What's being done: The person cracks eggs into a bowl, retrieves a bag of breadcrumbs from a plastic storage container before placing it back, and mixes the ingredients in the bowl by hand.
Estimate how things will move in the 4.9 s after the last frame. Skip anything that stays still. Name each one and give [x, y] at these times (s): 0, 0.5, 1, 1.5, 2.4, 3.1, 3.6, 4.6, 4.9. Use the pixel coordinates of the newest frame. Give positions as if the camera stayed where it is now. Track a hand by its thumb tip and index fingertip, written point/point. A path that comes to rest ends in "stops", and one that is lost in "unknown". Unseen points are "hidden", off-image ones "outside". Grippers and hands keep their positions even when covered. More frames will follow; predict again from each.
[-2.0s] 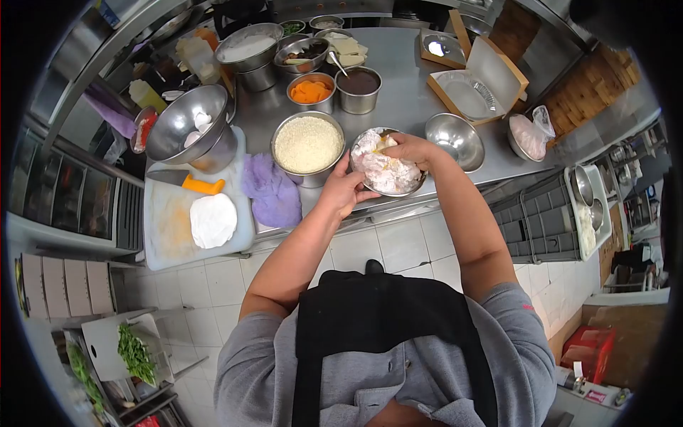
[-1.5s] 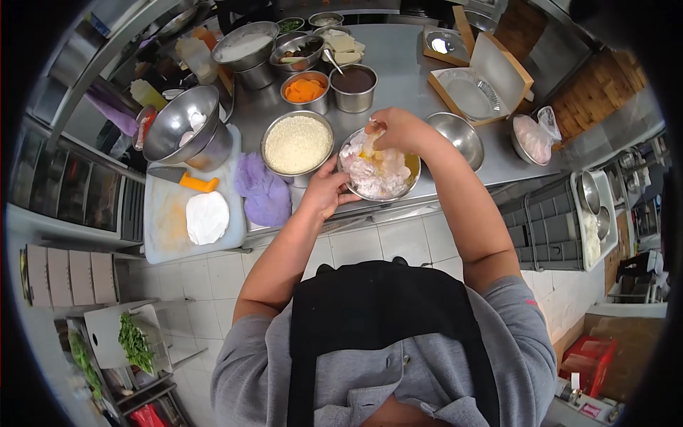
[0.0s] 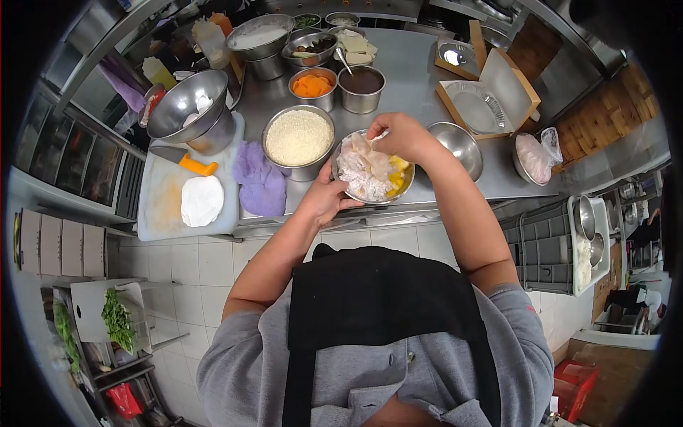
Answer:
right hand: [379, 145]/[374, 134] [385, 185]/[383, 155] [384, 168]/[376, 145] [369, 156]/[354, 136] [384, 181]/[365, 148] [378, 162]/[373, 138] [380, 172]/[372, 146] [373, 169]/[392, 142] [376, 157]/[375, 134]

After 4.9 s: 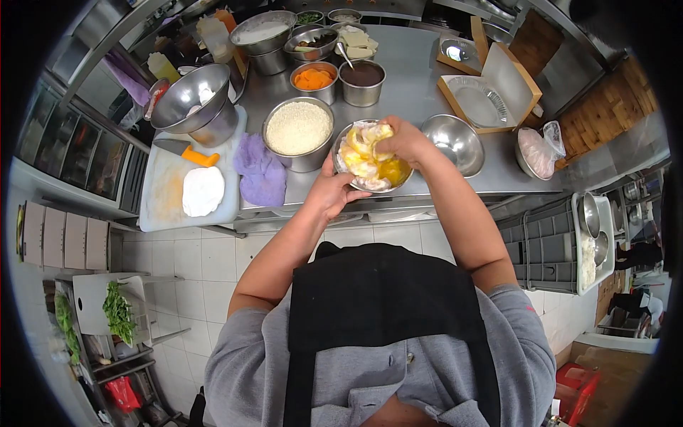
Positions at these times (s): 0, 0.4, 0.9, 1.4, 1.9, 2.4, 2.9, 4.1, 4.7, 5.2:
right hand: [375, 147]/[374, 125] [371, 145]/[360, 125] [386, 180]/[387, 164] [373, 150]/[368, 145] [358, 138]/[348, 134] [387, 177]/[353, 136] [378, 159]/[362, 136] [381, 168]/[377, 133] [387, 148]/[376, 122] [374, 140]/[370, 123]

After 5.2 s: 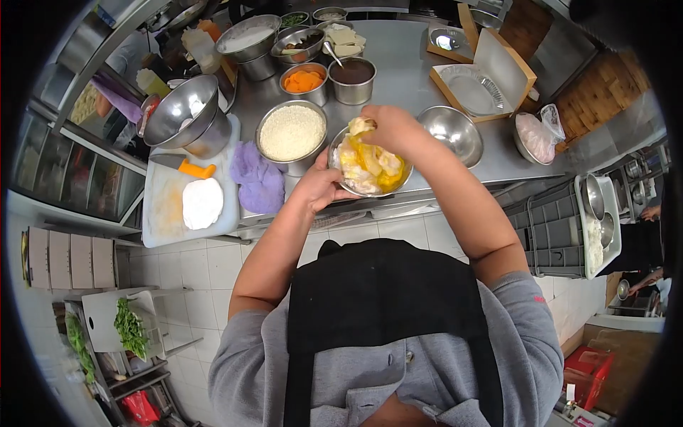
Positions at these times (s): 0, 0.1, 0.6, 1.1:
right hand: [369, 138]/[363, 121] [366, 142]/[359, 125] [384, 183]/[380, 162] [379, 168]/[374, 154]

